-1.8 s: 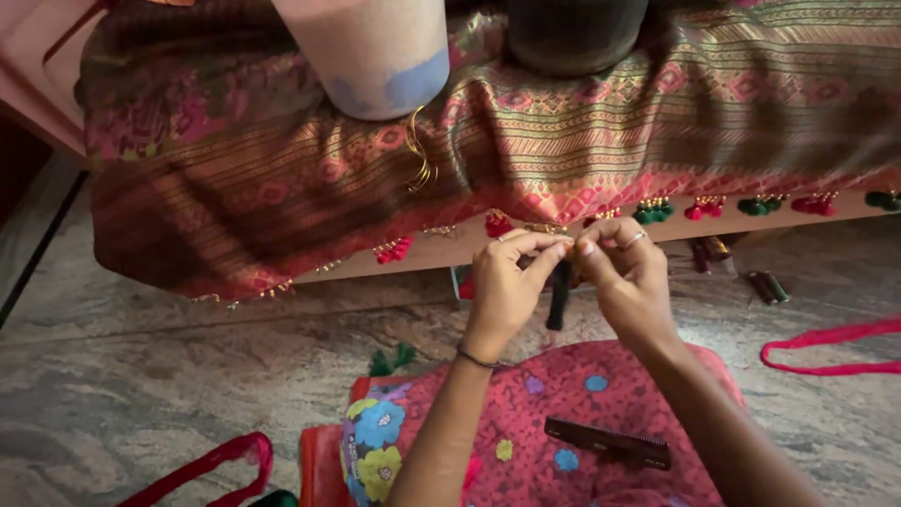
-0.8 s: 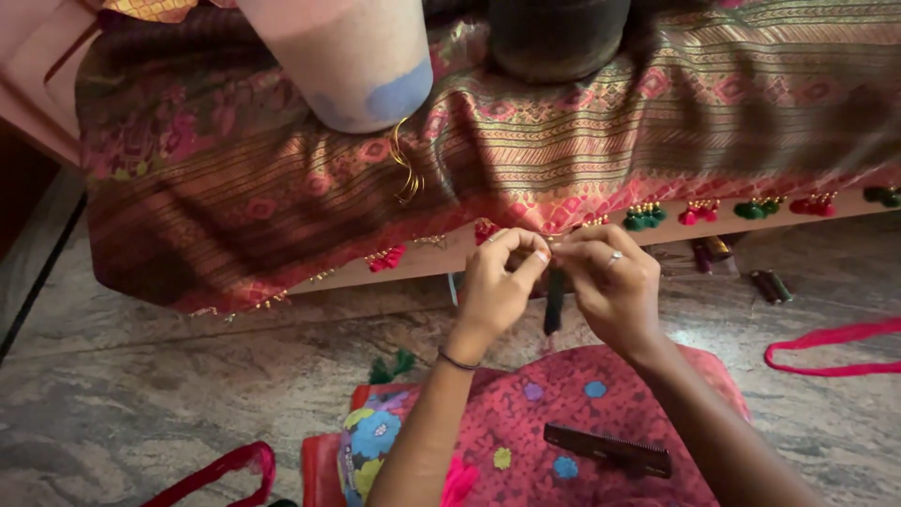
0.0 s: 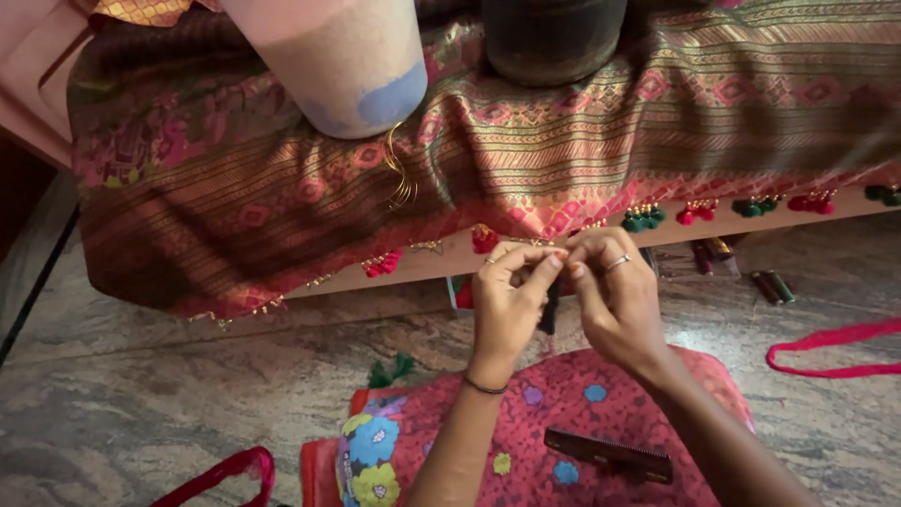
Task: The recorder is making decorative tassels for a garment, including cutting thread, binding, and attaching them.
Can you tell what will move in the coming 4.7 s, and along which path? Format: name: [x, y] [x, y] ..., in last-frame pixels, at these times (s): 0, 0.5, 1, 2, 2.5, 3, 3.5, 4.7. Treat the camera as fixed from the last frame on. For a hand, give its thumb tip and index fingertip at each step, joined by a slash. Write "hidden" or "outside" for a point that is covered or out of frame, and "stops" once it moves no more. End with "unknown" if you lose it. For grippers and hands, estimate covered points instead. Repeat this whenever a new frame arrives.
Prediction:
short dark green thread bundle: [550, 301] [555, 288] [553, 292] [572, 300] [572, 278] [544, 267] [570, 284] [552, 297]
large black-handled scissors: hidden hidden hidden hidden hidden outside hidden [687, 423]
left hand: [555, 256]/[559, 255] [536, 249]/[530, 242] [544, 247]/[543, 246] [547, 242]/[563, 267] [533, 232]/[549, 255] [566, 247]/[531, 261] [537, 260]/[538, 255] [519, 273]/[520, 271]
right hand: [576, 263]/[576, 262] [561, 246]/[557, 232] [571, 256]/[569, 244] [588, 223]/[584, 226] [590, 226]/[589, 228] outside outside [732, 492]/[757, 498]

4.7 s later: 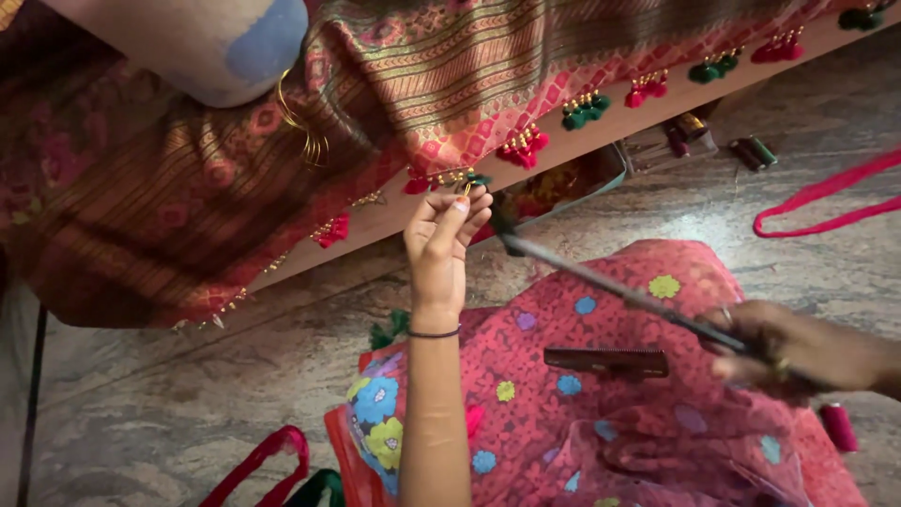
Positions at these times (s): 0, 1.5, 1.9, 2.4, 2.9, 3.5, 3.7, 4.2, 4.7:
short dark green thread bundle: [498, 220] [492, 223] [491, 249] [490, 255] [496, 243] [512, 268] [501, 268] [509, 264] [448, 230]
large black-handled scissors: [662, 311] [649, 250] [646, 211] [625, 184] [625, 188] [635, 197] [700, 284] hidden hidden
left hand: [459, 203]/[460, 201] [459, 185]/[487, 179] [475, 202]/[492, 198] [483, 202]/[500, 199] [493, 203]/[510, 206] [498, 210]/[505, 206] [481, 227]/[496, 222] [481, 228]/[504, 222] [454, 231]/[450, 236]
right hand: [711, 364]/[737, 364] [686, 298]/[724, 303] [717, 276]/[721, 238] [691, 246]/[725, 204] [687, 255]/[723, 204] [696, 259]/[742, 203] [746, 335]/[766, 325] [554, 335]/[552, 274] [685, 327]/[698, 302]

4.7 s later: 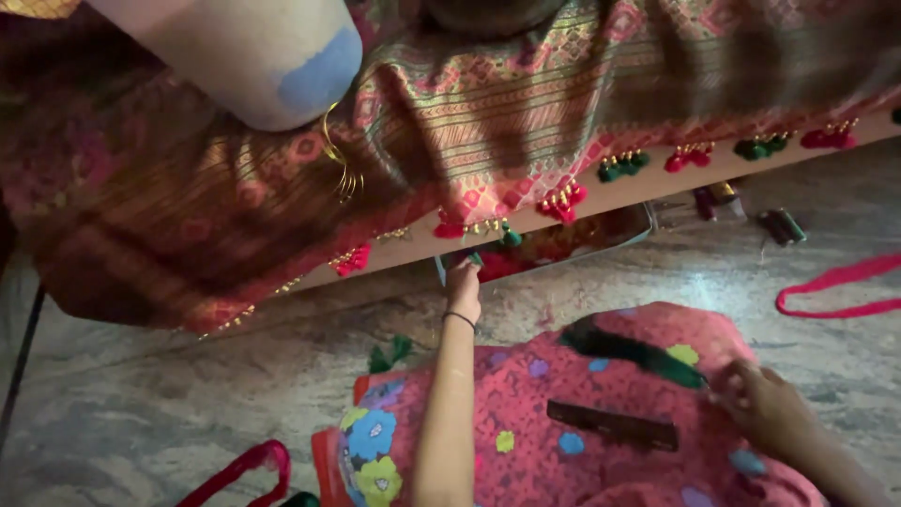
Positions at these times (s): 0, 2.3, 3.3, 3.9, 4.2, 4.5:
brown and red patterned saree: [428, 146] [442, 135] [449, 131] [441, 138] stops
long green thread bundle on a needle: [633, 352] [612, 369] [637, 352] [624, 350] [615, 347] [598, 330]
left hand: [480, 262]/[475, 265] [518, 225]/[515, 217] [523, 229]/[527, 224] [523, 229]/[523, 222] [513, 228]/[519, 224] [498, 232]/[509, 227]
right hand: [709, 398]/[724, 373] [889, 113]/[868, 122] [726, 404]/[743, 408] [726, 395]/[714, 374] [684, 377]/[676, 362] [637, 364]/[627, 342]

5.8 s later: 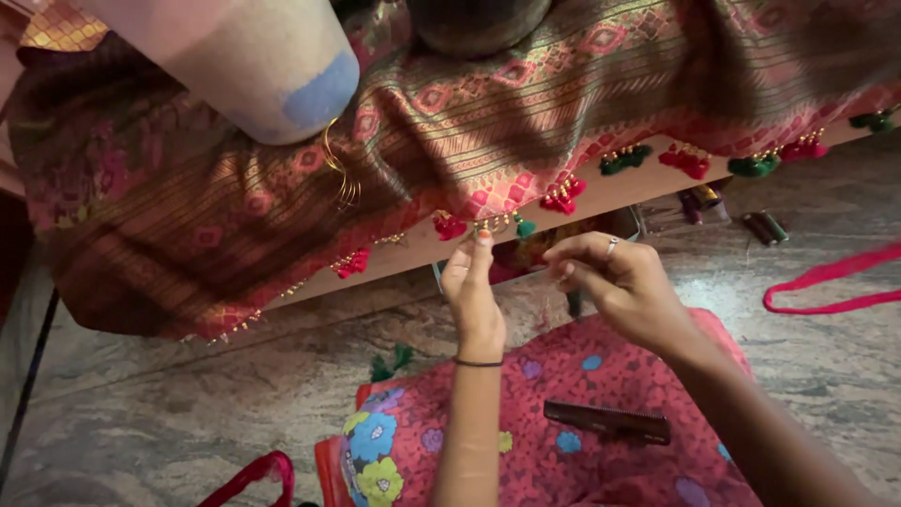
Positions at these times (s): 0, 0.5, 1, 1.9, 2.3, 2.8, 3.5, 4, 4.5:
long green thread bundle on a needle: [573, 293] [577, 308] [510, 259] [528, 299] [525, 285] [483, 247] stops
left hand: [483, 238]/[488, 234] [489, 247]/[492, 242] [491, 256]/[488, 254] [497, 237]/[494, 230] [491, 234]/[496, 226] [491, 246]/[487, 245] stops
right hand: [567, 263]/[553, 256] [555, 271]/[544, 258] [516, 234]/[510, 225] [530, 268]/[524, 262] [516, 251]/[506, 232] [509, 238]/[501, 230] [510, 239]/[501, 232] [507, 240]/[500, 232] [510, 234]/[507, 218]

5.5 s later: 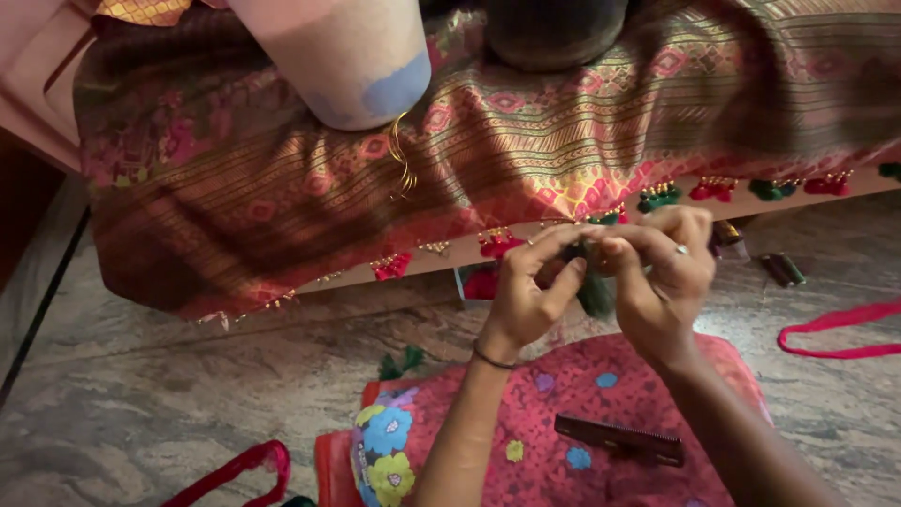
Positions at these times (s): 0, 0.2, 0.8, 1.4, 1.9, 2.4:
brown and red patterned saree: [484, 149] [488, 148] [487, 150] [489, 145] [495, 146] [506, 150]
long green thread bundle on a needle: [591, 282] [581, 280] [590, 268] [578, 275] [569, 250] [572, 179]
left hand: [577, 261]/[588, 227] [583, 253]/[596, 224] [574, 224]/[599, 210] [564, 225]/[586, 220] [564, 219]/[583, 222] [563, 216]/[583, 229]
right hand: [607, 236]/[605, 227] [605, 218]/[601, 213] [597, 188]/[598, 181] [580, 182]/[564, 167] [578, 122]/[539, 134] outside/[557, 3]

